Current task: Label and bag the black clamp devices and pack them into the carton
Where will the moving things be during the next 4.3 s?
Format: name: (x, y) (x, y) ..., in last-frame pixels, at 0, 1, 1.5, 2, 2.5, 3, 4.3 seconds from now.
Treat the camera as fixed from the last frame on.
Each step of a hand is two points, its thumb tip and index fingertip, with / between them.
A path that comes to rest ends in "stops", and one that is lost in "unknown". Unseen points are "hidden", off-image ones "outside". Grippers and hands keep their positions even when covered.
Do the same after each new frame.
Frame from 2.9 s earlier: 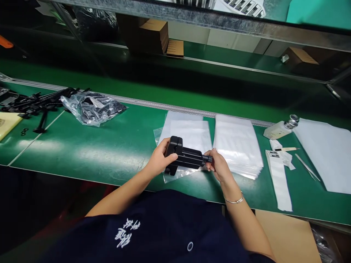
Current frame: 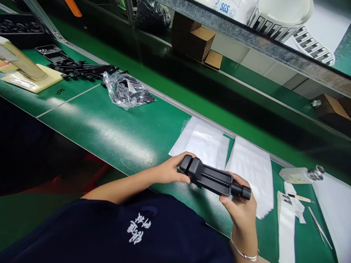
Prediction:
black clamp device: (210, 178) (215, 182) (212, 180) (210, 181) (209, 180) (212, 175) (208, 154)
left hand: (194, 184)/(198, 162) (207, 175)/(205, 160) (207, 174)/(205, 160) (207, 170)/(203, 160) (208, 176)/(203, 160) (206, 157)/(204, 156) (197, 136)/(205, 144)
right hand: (219, 194)/(229, 174) (246, 199)/(236, 193) (240, 193)/(232, 191) (238, 197)/(235, 186) (237, 193)/(233, 184) (236, 190)/(231, 177) (203, 194)/(200, 186)

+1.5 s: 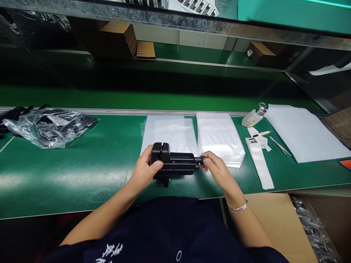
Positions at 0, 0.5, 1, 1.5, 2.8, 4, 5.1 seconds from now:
black clamp device: (174, 164) (172, 165) (173, 165) (176, 158) (170, 142) (191, 161) (174, 165)
left hand: (163, 162)/(163, 150) (161, 159)/(162, 151) (165, 163)/(162, 151) (157, 148)/(164, 147) (150, 132)/(161, 135) (180, 161)/(181, 138) (169, 145)/(178, 146)
right hand: (203, 159)/(200, 161) (201, 163)/(199, 156) (202, 161)/(199, 155) (200, 159)/(196, 150) (175, 179)/(167, 175) (200, 158)/(192, 156) (175, 177)/(181, 162)

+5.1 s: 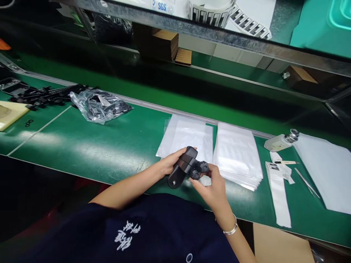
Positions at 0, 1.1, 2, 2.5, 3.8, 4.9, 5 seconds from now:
black clamp device: (188, 167) (183, 157) (183, 157) (183, 157) (188, 163) stops
white label backing strip: (279, 194) (264, 184) (232, 187) (219, 189) (267, 195) stops
small black-and-white label: (273, 167) (273, 167) (249, 172) (236, 171) (218, 167) (194, 170) (194, 170)
left hand: (189, 147)/(196, 149) (252, 201)/(252, 198) (255, 176)/(257, 170) (241, 173)/(242, 170) (181, 153)/(185, 146) (183, 158)/(189, 150) (183, 159)/(189, 150)
right hand: (190, 179)/(199, 166) (274, 175)/(273, 179) (267, 189)/(268, 186) (250, 179)/(250, 176) (229, 166)/(227, 170) (195, 162)/(196, 168) (195, 162)/(196, 168)

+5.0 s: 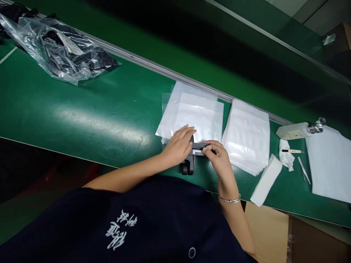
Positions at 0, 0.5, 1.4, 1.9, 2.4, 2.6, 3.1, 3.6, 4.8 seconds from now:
black clamp device: (195, 151) (195, 151) (201, 155) (210, 156) (238, 169) (232, 162) (257, 169) (264, 170) (260, 183)
small black-and-white label: (198, 152) (197, 151) (199, 154) (199, 155) (213, 160) (207, 152) (229, 155) (229, 155) (225, 164)
clear plastic bag: hidden hidden hidden (202, 128) (202, 128) (202, 128) (202, 128) (202, 128) (188, 131)
left hand: (190, 142)/(197, 132) (189, 143)/(197, 132) (196, 159)/(193, 156) (178, 136)/(182, 134) (196, 146)/(201, 134) (219, 160)/(219, 122) (186, 156)/(193, 153) (171, 146)/(180, 144) (175, 155)/(184, 152)
right hand: (204, 148)/(205, 154) (204, 148)/(205, 154) (208, 155)/(204, 144) (218, 167)/(224, 156) (239, 180)/(274, 181) (232, 174)/(257, 170) (257, 184)/(294, 181) (260, 184)/(301, 186) (255, 194)/(317, 224)

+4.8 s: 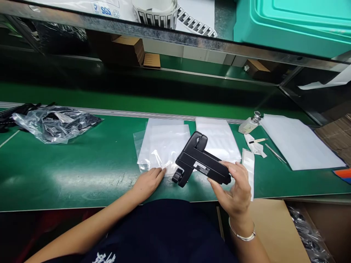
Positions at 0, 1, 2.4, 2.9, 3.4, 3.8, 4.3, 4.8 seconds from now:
black clamp device: (200, 161) (190, 166) (198, 169) (227, 177) (227, 177) (220, 179) (186, 164) (192, 159)
small black-and-white label: (201, 168) (190, 169) (201, 162) hidden hidden hidden (186, 165) hidden
clear plastic bag: (160, 150) (170, 144) (170, 144) (169, 149) (166, 149) (164, 149) (161, 140) (153, 163)
left hand: (157, 176)/(165, 171) (178, 163)/(179, 147) unknown
right hand: (211, 176)/(228, 170) (202, 177)/(207, 167) (213, 168)/(219, 154) (231, 166)/(221, 155) (225, 166)/(216, 155) (219, 168)/(215, 159) (194, 172)/(196, 165) (195, 169)/(196, 165)

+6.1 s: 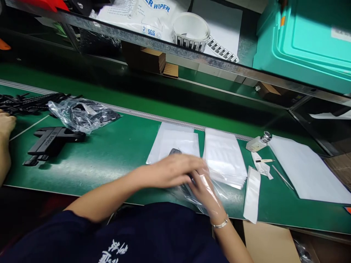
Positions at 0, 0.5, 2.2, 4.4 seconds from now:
black clamp device: (181, 162) (181, 180) outside hidden
black clamp device: (53, 142) (53, 142) hidden (113, 135)
clear plastic bag: (196, 187) (189, 174) outside hidden
left hand: (195, 185)/(209, 176) (188, 171)/(188, 154) (220, 211)/(226, 207) (125, 137)/(132, 137)
right hand: (184, 176)/(180, 168) (218, 180)/(217, 166) outside (199, 173)/(197, 162)

